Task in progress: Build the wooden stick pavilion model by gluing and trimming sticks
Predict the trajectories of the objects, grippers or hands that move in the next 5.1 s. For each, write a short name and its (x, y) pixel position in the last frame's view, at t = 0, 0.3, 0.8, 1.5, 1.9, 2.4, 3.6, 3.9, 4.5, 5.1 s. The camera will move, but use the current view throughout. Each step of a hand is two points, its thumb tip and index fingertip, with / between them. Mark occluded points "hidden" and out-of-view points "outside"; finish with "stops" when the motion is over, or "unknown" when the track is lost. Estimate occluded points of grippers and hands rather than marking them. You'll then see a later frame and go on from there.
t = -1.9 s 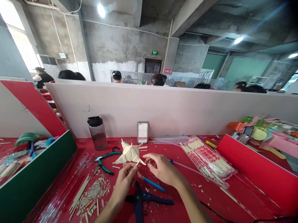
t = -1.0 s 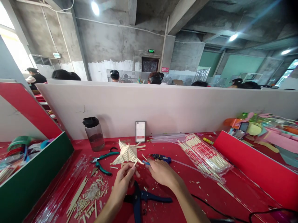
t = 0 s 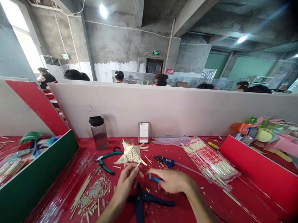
light blue marker pen: (157, 180) (160, 188) (155, 159) (153, 159) (153, 158) (151, 163) (150, 163) (151, 162) (152, 162) (153, 157)
right hand: (161, 184)/(147, 174) (155, 177)/(148, 184) (147, 160)/(145, 159) (144, 162)/(142, 161) (145, 160)/(143, 160) (144, 165)/(144, 165) (144, 165)/(143, 165) (144, 165)/(143, 166) (145, 164)/(145, 164) (146, 158)/(146, 161)

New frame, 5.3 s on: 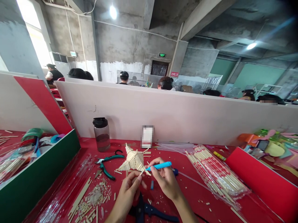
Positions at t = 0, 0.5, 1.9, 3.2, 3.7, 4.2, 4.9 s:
light blue marker pen: (160, 166) (165, 165) hidden outside outside hidden hidden
small translucent blue pen cap: (152, 185) (152, 185) (152, 185) (136, 201) (138, 204) (142, 208) (144, 219)
short wooden stick: (142, 173) (141, 172) (141, 186) (130, 191) (134, 192) (138, 195) (139, 204)
left hand: (143, 174)/(144, 179) (143, 175)/(144, 178) (144, 192)/(143, 195) (134, 196)/(132, 199) (137, 197)/(136, 200) (140, 203)/(137, 208) (141, 211)/(138, 217)

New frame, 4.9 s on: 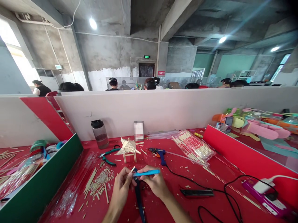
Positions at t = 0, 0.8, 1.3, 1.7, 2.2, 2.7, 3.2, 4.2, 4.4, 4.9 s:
light blue marker pen: (148, 173) (148, 164) (147, 167) stops
dark blue cutting shears: (138, 191) (138, 191) (138, 185) (143, 178) (146, 174) (147, 178) (144, 173) (142, 171) stops
short wooden stick: (133, 169) (132, 168) (128, 167) (126, 166) (124, 164) (128, 168) (132, 175) hidden hidden hidden
left hand: (134, 171)/(133, 178) (133, 169)/(133, 168) (129, 168)/(129, 168) (129, 167)/(128, 170) (126, 168)/(126, 160) (130, 171)/(130, 165) (136, 177)/(135, 170) (135, 174)/(134, 168) (135, 174)/(134, 168) (133, 173)/(133, 168)
right hand: (139, 176)/(138, 173) (150, 165)/(150, 160) (136, 201)/(139, 172) (145, 181)/(144, 168) (146, 168)/(143, 173) (148, 181)/(147, 175) (148, 178)/(146, 174) (148, 175)/(147, 173) (149, 174)/(146, 173) (141, 176)/(147, 171)

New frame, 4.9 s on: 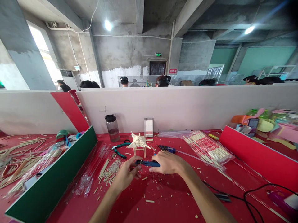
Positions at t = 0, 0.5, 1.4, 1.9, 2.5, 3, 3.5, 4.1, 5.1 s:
dark blue cutting shears: (150, 164) (147, 164) (146, 167) (141, 169) (138, 167) (147, 172) (149, 177) (151, 175) (151, 175)
short wooden stick: hidden hidden hidden hidden hidden hidden (134, 159) (142, 149) (144, 149)
left hand: (142, 166)/(143, 162) (138, 166)/(141, 161) (137, 165)/(141, 161) (131, 164)/(133, 166) (129, 161)/(130, 164) (133, 159)/(131, 160) (137, 160)/(135, 161) (145, 149)/(145, 149) (147, 148)/(148, 149)
right hand: (150, 170)/(157, 166) (148, 168)/(153, 167) (147, 169)/(152, 169) (140, 173)/(146, 167) (137, 171)/(144, 167) (151, 176)/(154, 166) (146, 181)/(152, 171) (151, 146)/(151, 143) (148, 148)/(145, 144)

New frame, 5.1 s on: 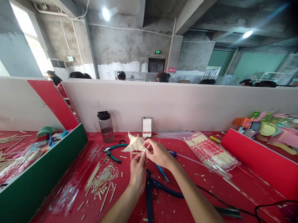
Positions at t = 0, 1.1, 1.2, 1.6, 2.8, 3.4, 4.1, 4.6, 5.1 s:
right hand: (147, 152)/(144, 147) (147, 151)/(144, 148) (146, 151)/(144, 148) (146, 153)/(144, 148) (146, 152)/(144, 148) (146, 151)/(145, 148) (146, 152)/(144, 147) (146, 152)/(144, 148) (154, 142)/(149, 138)

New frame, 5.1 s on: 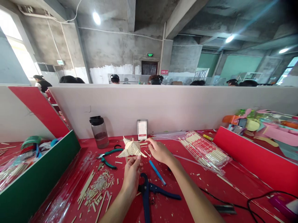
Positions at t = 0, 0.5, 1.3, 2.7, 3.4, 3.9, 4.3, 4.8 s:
short wooden stick: (139, 157) (138, 156) (139, 157) (139, 157) (139, 156) (138, 162) (136, 170) (137, 172)
left hand: (142, 155)/(139, 159) (142, 155)/(139, 159) (142, 155)/(141, 158) (142, 156)/(141, 159) (142, 156)/(140, 158) (141, 162)/(139, 165) (141, 169)/(137, 173) (140, 170)/(136, 174)
right hand: (149, 144)/(144, 141) (149, 140)/(146, 129) (142, 154)/(139, 147) (143, 155)/(138, 150) (146, 152)/(138, 150) (152, 153)/(151, 153) (155, 172)/(155, 169) (168, 161)/(171, 164)

